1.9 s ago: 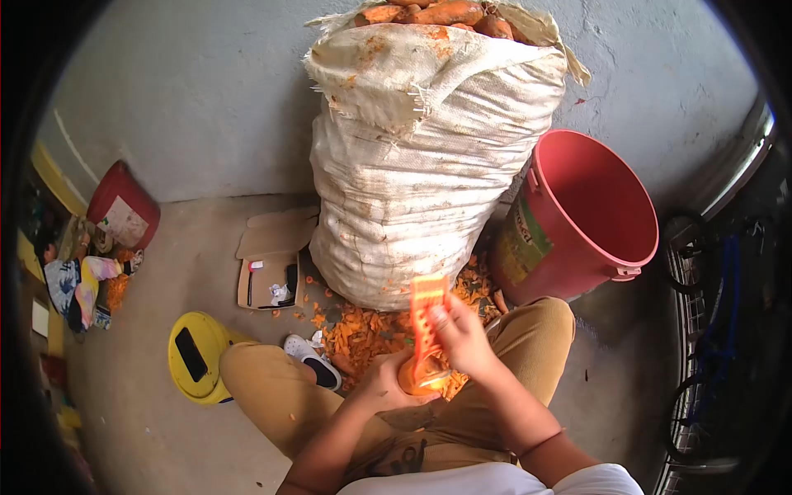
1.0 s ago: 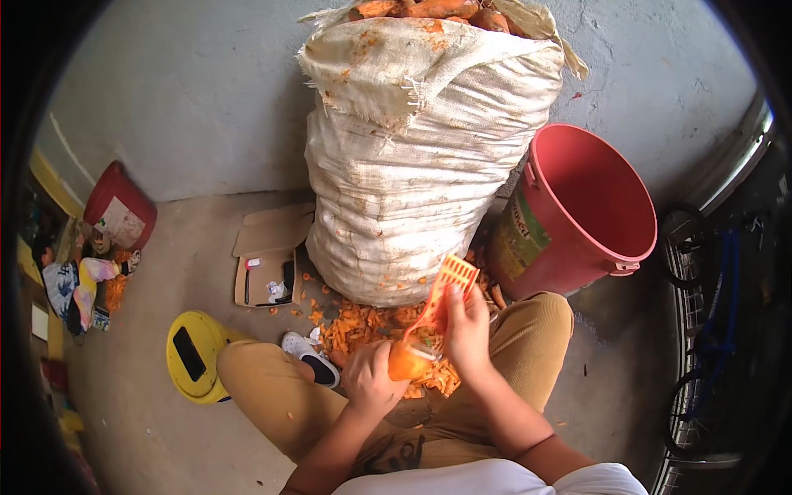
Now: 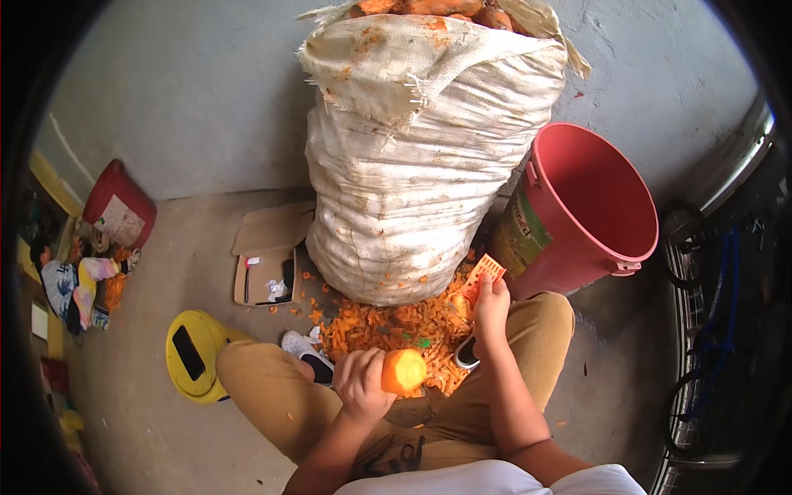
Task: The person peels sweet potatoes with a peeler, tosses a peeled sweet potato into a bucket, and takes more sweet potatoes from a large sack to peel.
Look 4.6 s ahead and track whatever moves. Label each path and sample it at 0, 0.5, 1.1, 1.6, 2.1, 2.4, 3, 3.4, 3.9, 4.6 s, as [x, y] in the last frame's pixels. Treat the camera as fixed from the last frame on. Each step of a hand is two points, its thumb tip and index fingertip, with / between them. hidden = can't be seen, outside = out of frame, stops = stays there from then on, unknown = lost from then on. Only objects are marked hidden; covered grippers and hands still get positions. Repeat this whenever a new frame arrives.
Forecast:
orange plastic peeler: [476, 283] [471, 285] [466, 295] [448, 318] [449, 296] [450, 284] [451, 258] [440, 254] stops
long peeled sweet potato: [401, 371] [397, 365] [383, 354] [384, 341] [561, 198] [595, 182] hidden hidden hidden hidden
left hand: [394, 368]/[381, 352] [393, 362]/[378, 349] [365, 337]/[388, 336] [369, 313]/[409, 321] [529, 157]/[549, 181] [529, 149]/[533, 161] [347, 22]/[350, 27] [339, 38]/[333, 35] [340, 53]/[332, 56] [358, 45]/[354, 41]
right hand: [486, 274]/[476, 276] [478, 278]/[474, 287] [473, 282]/[467, 281] [451, 314]/[458, 318] [441, 319]/[446, 322] [438, 312]/[443, 316] [454, 253]/[459, 257] [441, 250]/[446, 256] stops

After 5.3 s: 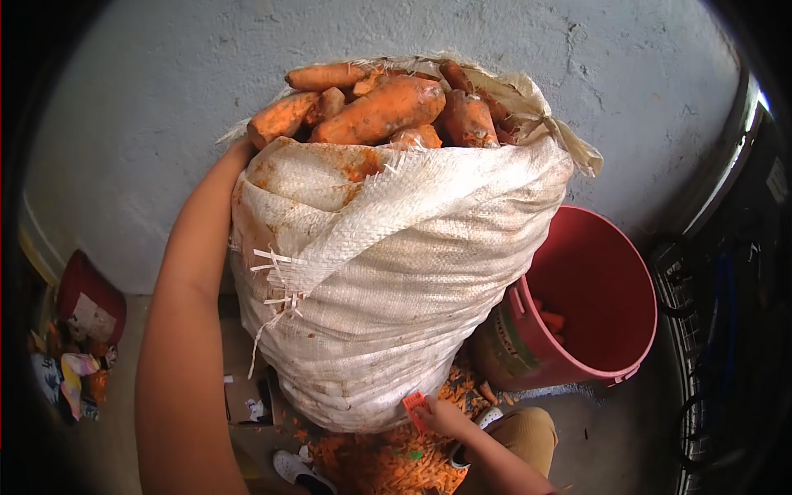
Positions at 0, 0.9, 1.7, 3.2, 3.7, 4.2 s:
orange plastic peeler: [417, 412] [425, 415] [431, 475] outside outside outside
stubby sweet potato: hidden [167, 349] outside outside outside outside
left hand: [278, 167]/[274, 159] [186, 380]/[159, 312] outside outside outside outside
right hand: [418, 409]/[426, 408] [425, 416]/[433, 412] [431, 467]/[421, 465] outside outside outside/[440, 491]

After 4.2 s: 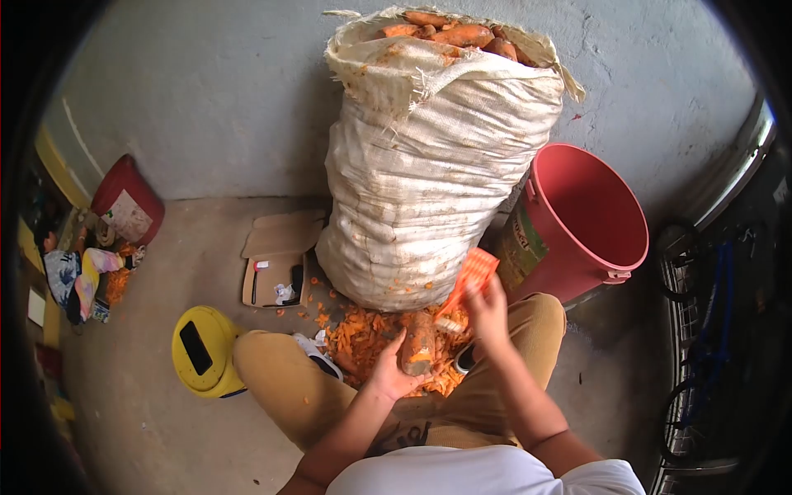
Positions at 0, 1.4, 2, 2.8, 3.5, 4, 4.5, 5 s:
orange plastic peeler: [467, 285] [429, 324] [434, 322] [435, 319] [434, 313] [479, 270] [430, 322] [437, 309]
stubby sweet potato: [417, 343] [417, 358] [419, 355] [422, 357] [422, 361] [429, 360] [419, 357] [421, 358]
left hand: [402, 328]/[428, 330] [408, 324]/[434, 327] [407, 326]/[433, 325] [407, 319]/[436, 323] [406, 321]/[433, 325] [420, 331]/[452, 339] [408, 321]/[431, 319] [407, 322]/[433, 323]
right hand: [470, 281]/[471, 269] [432, 318]/[434, 306] [433, 320]/[434, 306] [434, 316]/[435, 307] [434, 309]/[434, 297] [481, 268]/[480, 266] [431, 320]/[435, 312] [441, 305]/[442, 294]

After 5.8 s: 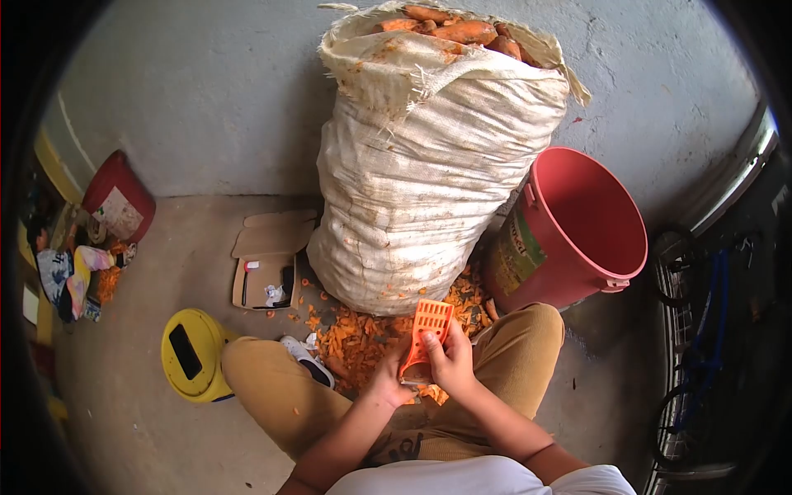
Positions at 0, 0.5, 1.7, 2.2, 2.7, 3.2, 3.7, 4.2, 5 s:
orange plastic peeler: [426, 335] [424, 337] [427, 337] [436, 325] [459, 304] [470, 295] [465, 330] [437, 315] [428, 319]
stubby sweet potato: [415, 374] [413, 373] [416, 377] [415, 376] [415, 371] [410, 359] [426, 351] [434, 374] [416, 355]
left hand: [407, 333]/[429, 333] [401, 331]/[427, 330] [410, 337]/[432, 337] [402, 340]/[429, 342] [401, 345]/[426, 348] [395, 336]/[417, 337] [430, 362]/[418, 336] [445, 380]/[442, 357] [427, 364]/[413, 345]
right hand: [427, 332]/[429, 322] [426, 333]/[426, 323] [426, 334]/[427, 322] [442, 318]/[441, 309] [464, 299]/[461, 289] [475, 286]/[469, 285] [463, 317]/[461, 317] [441, 303]/[433, 304] [432, 306]/[427, 306]

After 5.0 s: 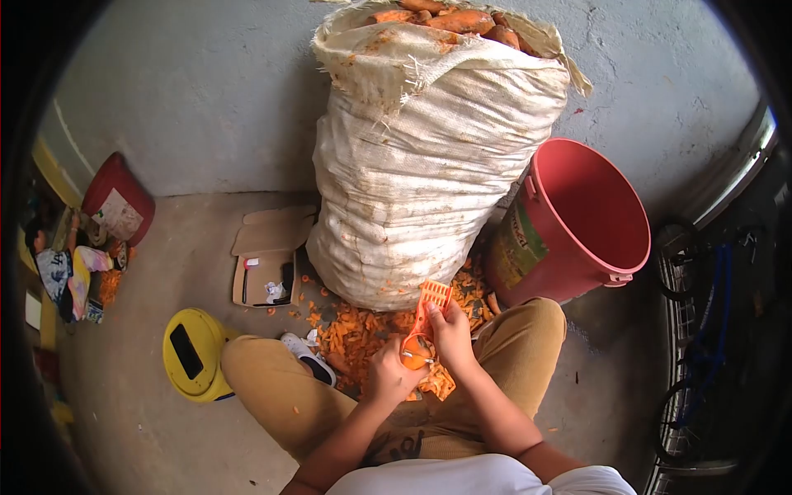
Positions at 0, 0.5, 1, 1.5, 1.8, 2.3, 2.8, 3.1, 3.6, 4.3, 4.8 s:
orange plastic peeler: [427, 317] [494, 272] [469, 279] [443, 297] [415, 315] [427, 313] [419, 320] [455, 288] [476, 268] [430, 317] [483, 278]
stubby sweet potato: [415, 354] [408, 375] [411, 374] [413, 376] [407, 369] [402, 365] [416, 373] [411, 374] [419, 387] [416, 359] [417, 368]
left hand: [426, 363]/[411, 343] [418, 381]/[406, 360] [427, 380]/[413, 360] [432, 387]/[421, 364] [429, 380]/[418, 354] [424, 384]/[416, 360] [428, 380]/[427, 345] [425, 392]/[430, 371] [420, 408]/[437, 391] [430, 375]/[428, 355] [425, 391]/[422, 364]
right hand: [431, 303]/[426, 303] [504, 260]/[495, 262] [476, 265]/[466, 267] [448, 284]/[438, 288] [417, 299]/[410, 301] [431, 298]/[423, 300] [425, 303]/[420, 300] [463, 276]/[453, 274] [482, 254]/[471, 256] [431, 309]/[433, 299] [486, 275]/[485, 269]

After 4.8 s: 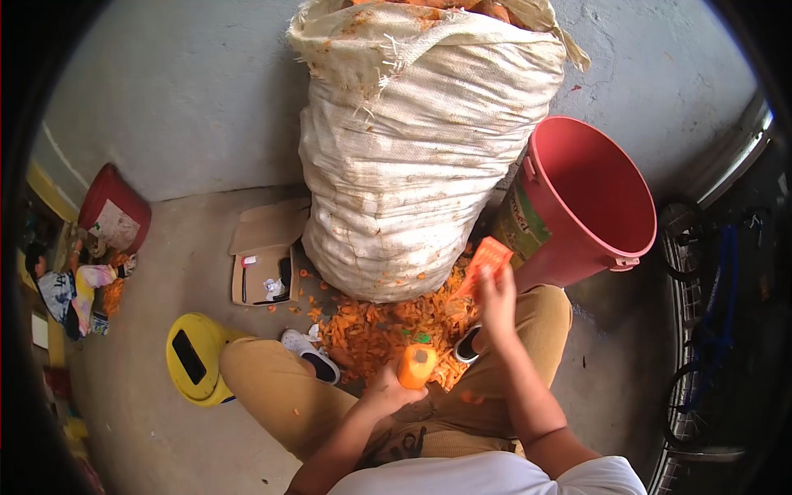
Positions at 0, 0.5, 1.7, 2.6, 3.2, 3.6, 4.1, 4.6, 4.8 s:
orange plastic peeler: [481, 270] [483, 262] [458, 278] [438, 342] [446, 307] [442, 292] [438, 300] [461, 280] [451, 296]
stubby sweet potato: [416, 366] [417, 374] [415, 357] [394, 350] [400, 354] [409, 370] [411, 368] [411, 377] [405, 371]
left hand: [424, 390]/[421, 361] [426, 398]/[428, 373] [423, 383]/[417, 354] [392, 349]/[388, 336] [420, 363]/[409, 346] [422, 370]/[412, 358] [423, 371]/[410, 358] [421, 375]/[412, 364] [414, 372]/[404, 360]
right hand: [484, 267]/[483, 259] [483, 259]/[482, 262] [464, 273]/[467, 274] [445, 327]/[425, 325] [457, 294]/[441, 296] [451, 275]/[440, 284] [449, 285]/[438, 293] [470, 272]/[461, 278] [462, 278]/[453, 287]

